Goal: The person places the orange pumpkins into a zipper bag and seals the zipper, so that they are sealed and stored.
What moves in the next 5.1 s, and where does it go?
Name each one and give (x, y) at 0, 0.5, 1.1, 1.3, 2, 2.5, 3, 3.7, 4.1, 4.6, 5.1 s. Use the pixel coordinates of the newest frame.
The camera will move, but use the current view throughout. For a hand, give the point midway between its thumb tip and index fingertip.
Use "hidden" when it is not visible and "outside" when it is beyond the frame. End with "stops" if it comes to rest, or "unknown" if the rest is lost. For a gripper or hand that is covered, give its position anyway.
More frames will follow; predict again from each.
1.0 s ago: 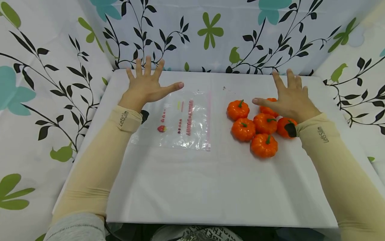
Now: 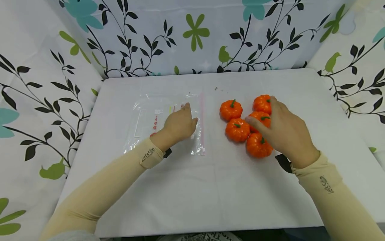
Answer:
clear zipper bag with red print: (165, 123) (166, 124) (166, 123) (164, 122) (164, 116) (162, 114) (161, 117) stops
small orange pumpkin: (259, 145) (259, 145) (259, 143) (260, 143) (218, 121) (198, 120) (192, 123) (182, 124) (176, 122) (171, 123) (165, 125)
left hand: (189, 112) (197, 133) (197, 139) (195, 139) (186, 131) (182, 127) (181, 128) (185, 128) (187, 128) stops
right hand: (257, 109) (258, 139) (256, 152) (256, 149) (217, 122) (196, 120) (189, 124) (188, 131) (188, 123) (187, 122) (187, 126)

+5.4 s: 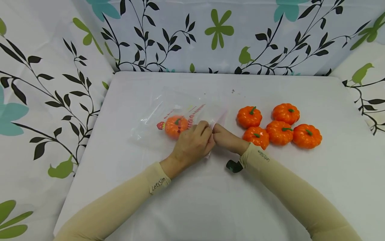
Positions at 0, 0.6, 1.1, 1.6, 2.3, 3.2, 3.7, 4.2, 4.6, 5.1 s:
small orange pumpkin: (177, 127) (179, 126) (179, 126) (179, 126) (179, 126) (179, 126) (179, 126) (179, 126) (179, 126) (166, 123)
small orange pumpkin: (256, 138) (256, 138) (256, 138) (256, 138) (252, 141) (217, 130) (205, 129) (192, 131) (193, 129) (185, 129)
right hand: (206, 138) (238, 128) (261, 120) (256, 137) (251, 143) (215, 131) (204, 133) (197, 130) (209, 131) (204, 133)

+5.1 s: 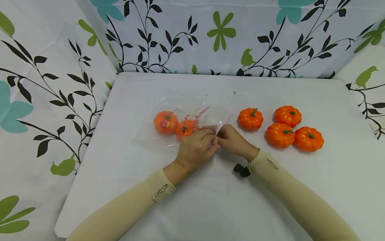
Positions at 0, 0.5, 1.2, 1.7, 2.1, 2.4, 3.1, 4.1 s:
small orange pumpkin: (166, 123) (162, 123) (158, 124) stops
small orange pumpkin: (280, 135) (280, 135) (280, 135) (280, 135) (280, 135) (280, 135) (283, 137) (215, 128)
left hand: (211, 138) (211, 138) (213, 131) (213, 131) (214, 131) (214, 131) (213, 132) (212, 134)

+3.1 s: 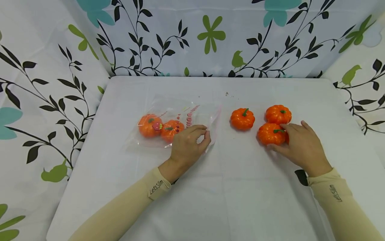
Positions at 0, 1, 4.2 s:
small orange pumpkin: (271, 135) (206, 128) (162, 111)
right hand: (271, 137) (207, 132) (197, 118)

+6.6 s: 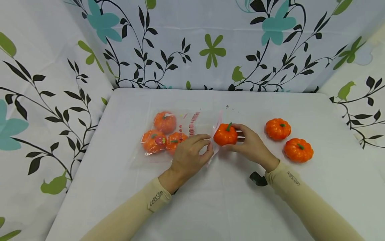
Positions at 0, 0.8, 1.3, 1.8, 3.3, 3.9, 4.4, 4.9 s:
small orange pumpkin: (226, 135) (203, 132) (196, 132) (191, 129) (182, 124) stops
right hand: (224, 135) (201, 135) (199, 132) (200, 131) (195, 133) (232, 133) (274, 130) (300, 137)

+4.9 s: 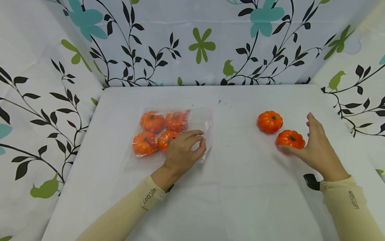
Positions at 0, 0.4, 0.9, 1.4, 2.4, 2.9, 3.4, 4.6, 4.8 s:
small orange pumpkin: (291, 141) (291, 141) (286, 142) (250, 134) (198, 135) hidden hidden (196, 139) (196, 139)
right hand: (290, 130) (289, 141) (286, 141) (250, 134) (199, 138) (191, 142) (189, 143) (203, 144) (210, 142)

